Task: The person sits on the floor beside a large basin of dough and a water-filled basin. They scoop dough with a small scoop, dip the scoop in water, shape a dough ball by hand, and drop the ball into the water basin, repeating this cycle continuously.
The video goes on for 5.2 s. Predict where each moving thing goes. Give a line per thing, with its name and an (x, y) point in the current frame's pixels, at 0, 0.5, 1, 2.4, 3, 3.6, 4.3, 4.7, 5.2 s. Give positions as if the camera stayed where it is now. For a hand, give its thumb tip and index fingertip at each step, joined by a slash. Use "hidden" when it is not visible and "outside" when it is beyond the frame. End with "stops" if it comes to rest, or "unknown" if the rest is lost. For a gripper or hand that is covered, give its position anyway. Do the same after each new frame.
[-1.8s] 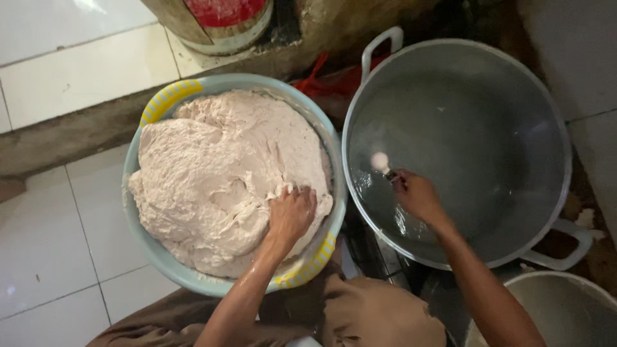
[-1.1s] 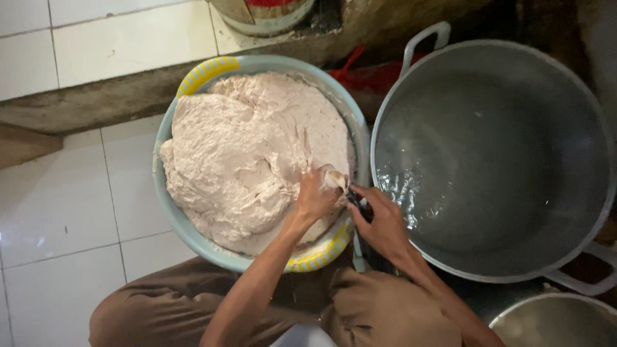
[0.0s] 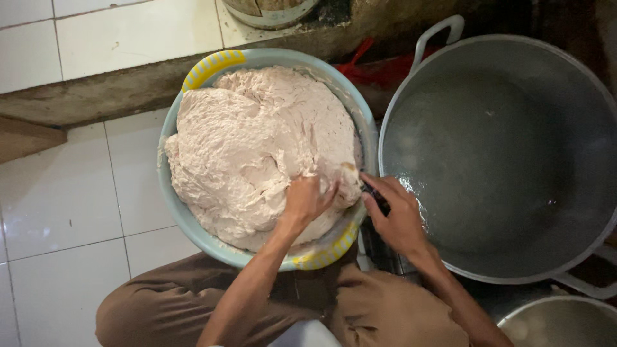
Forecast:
small scoop with dark handle: (366, 188) (349, 190) (355, 212) (362, 202) (371, 209) (403, 185) (356, 217) (421, 179) (423, 165)
pale dough ball: hidden hidden hidden (344, 189) (358, 195) hidden hidden hidden hidden
pale dough ball: hidden hidden hidden hidden hidden hidden (343, 201) (410, 164) hidden
left hand: (338, 182)/(318, 192) (343, 175)/(339, 172) (344, 201)/(334, 188) (355, 184)/(350, 186) (342, 191)/(330, 180) (338, 178)/(335, 196) (345, 210)/(334, 204) (322, 115)/(302, 92) (355, 176)/(342, 167)
right hand: (365, 196)/(364, 174) (349, 199)/(352, 181) (362, 216)/(355, 210) (363, 210)/(365, 193) (382, 215)/(375, 209) (400, 198)/(400, 179) (362, 220)/(356, 213) (422, 183)/(420, 174) (423, 172)/(424, 156)

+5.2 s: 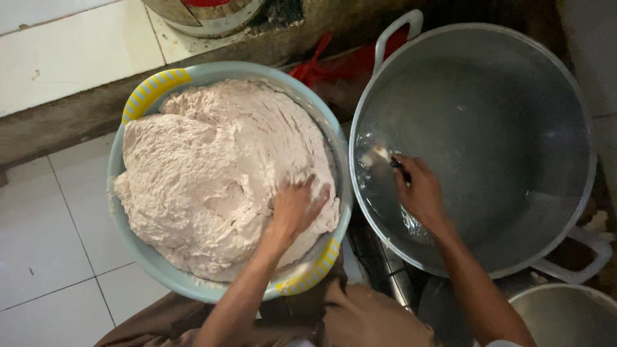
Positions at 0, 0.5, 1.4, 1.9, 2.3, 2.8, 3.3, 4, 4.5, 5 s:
small scoop with dark handle: (394, 163) (334, 208) (388, 178) (350, 205) (336, 218) (379, 202) (387, 176) (339, 213) (341, 226) (395, 169)
pale dough ball: hidden hidden hidden (316, 196) (323, 204) (366, 186) hidden hidden hidden hidden
left hand: (325, 184)/(312, 174) (329, 206)/(326, 193) (313, 193)/(304, 186) (327, 199)/(327, 193) (331, 209)/(322, 198) (312, 197)/(305, 190) (314, 206)/(304, 202) (336, 200)/(328, 200) (325, 218)/(315, 205) (316, 206)/(306, 202)
right hand: (395, 170)/(394, 154) (335, 217)/(336, 198) (392, 180)/(386, 173) (349, 215)/(349, 195) (341, 227)/(337, 218) (387, 206)/(378, 200) (394, 187)/(390, 171) (344, 224)/(341, 210) (348, 229)/(341, 226) (399, 177)/(399, 162)

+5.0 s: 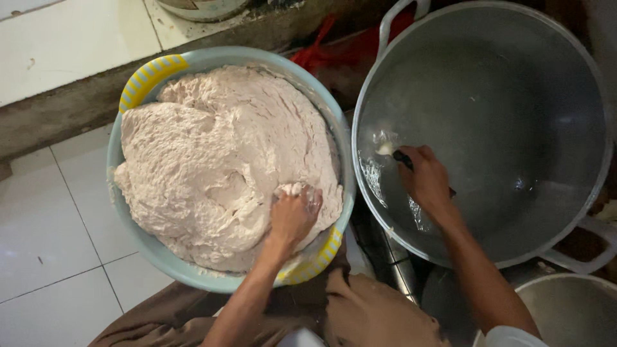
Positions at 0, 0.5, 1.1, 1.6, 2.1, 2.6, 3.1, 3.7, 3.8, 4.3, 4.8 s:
small scoop with dark handle: (399, 156) (348, 196) (342, 215) (404, 168) (342, 201) (339, 214) (400, 172) (356, 193) (338, 203) (337, 215) (398, 167)
pale dough ball: hidden (321, 188) (327, 200) hidden hidden hidden hidden hidden hidden hidden hidden
pale dough ball: hidden hidden hidden hidden (315, 190) (324, 197) (390, 158) hidden hidden hidden hidden
pale dough ball: hidden hidden hidden hidden hidden hidden hidden hidden (317, 194) (322, 200) (387, 154)
left hand: (318, 194)/(308, 190) (334, 187)/(332, 184) (330, 214)/(321, 200) (288, 159)/(279, 174) (329, 191)/(328, 183) (329, 211)/(319, 200) (307, 194)/(301, 195) (325, 189)/(325, 185) (332, 192)/(325, 196) (329, 215)/(320, 198) (309, 200)/(301, 194)
right hand: (403, 165)/(403, 149) (348, 208)/(351, 186) (345, 214)/(338, 215) (407, 172)/(406, 157) (341, 209)/(345, 191) (344, 218)/(339, 213) (403, 176)/(399, 169) (359, 203)/(361, 185) (341, 212)/(344, 192) (343, 220)/(338, 216) (401, 171)/(399, 164)

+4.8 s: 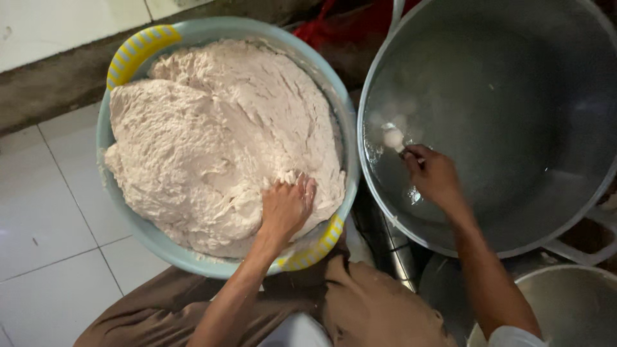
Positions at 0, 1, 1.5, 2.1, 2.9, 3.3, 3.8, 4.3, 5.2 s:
small scoop with dark handle: (404, 152) (340, 202) (397, 172) (403, 153) (342, 206) (407, 148) (350, 192) (344, 210) (379, 169)
pale dough ball: hidden (324, 186) (385, 156) hidden hidden hidden hidden hidden hidden
pale dough ball: hidden hidden hidden hidden (326, 192) (397, 135) hidden hidden hidden
pale dough ball: hidden hidden hidden hidden hidden hidden (321, 181) (327, 193) hidden
left hand: (311, 185)/(302, 179) (329, 199)/(323, 187) (316, 178)/(307, 168) (314, 171)/(314, 186) (332, 201)/(322, 186) (317, 186)/(307, 182) (337, 182)/(330, 174) (330, 207)/(323, 194) (329, 182)/(319, 177)
right hand: (407, 157)/(405, 149) (345, 209)/(339, 200) (402, 177)/(392, 174) (402, 163)/(404, 146) (347, 208)/(339, 208) (410, 156)/(406, 146) (350, 202)/(352, 182) (347, 216)/(341, 208) (381, 182)/(383, 159)

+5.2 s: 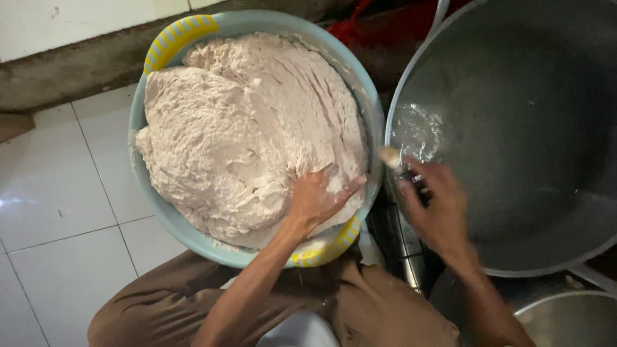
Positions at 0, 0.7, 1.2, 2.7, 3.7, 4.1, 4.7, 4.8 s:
small scoop with dark handle: (404, 173) (363, 206) (406, 170) (359, 213) (484, 57) (427, 89) (299, 161) (270, 177)
pale dough ball: (335, 184) (348, 189) hidden hidden hidden hidden hidden hidden
left hand: (350, 181)/(340, 176) (354, 201)/(346, 183) (328, 169)/(329, 175) (333, 195)/(330, 188) (329, 173)/(320, 168) (324, 179)/(314, 173) (337, 169)/(326, 171) (341, 173)/(331, 171)
right hand: (404, 186)/(409, 163) (365, 213)/(360, 204) (397, 177)/(401, 161) (365, 216)/(357, 213) (495, 66)/(498, 56) (490, 158)/(499, 113) (375, 248)/(373, 210) (376, 248)/(374, 211)

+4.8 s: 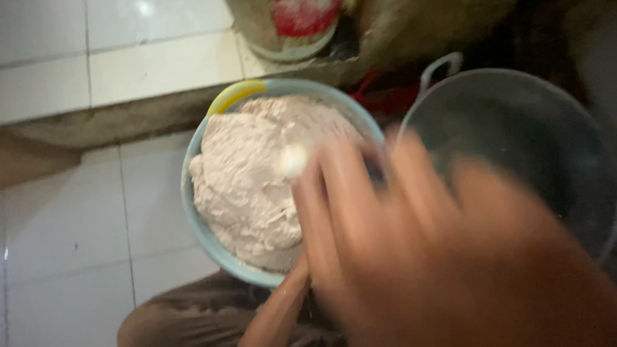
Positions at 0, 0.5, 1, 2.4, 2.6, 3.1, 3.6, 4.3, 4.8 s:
small scoop with dark handle: (323, 164) (465, 232) (325, 261) (370, 216) (370, 227) (372, 224) (371, 214) (370, 236) (414, 194)
left hand: (354, 206)/(343, 208) (348, 203)/(338, 200) (347, 204)/(336, 201) (367, 214)/(362, 202) (364, 223)/(355, 212) (337, 211)/(328, 209) (360, 210)/(355, 208) (352, 222)/(343, 213) (344, 212)/(335, 211)
right hand: (399, 213)/(396, 186) (412, 239)/(402, 210) (343, 269)/(335, 240) (373, 228)/(375, 213) (375, 234)/(370, 226) (372, 233)/(369, 215) (371, 223)/(375, 206) (376, 238)/(369, 236) (416, 203)/(416, 191)

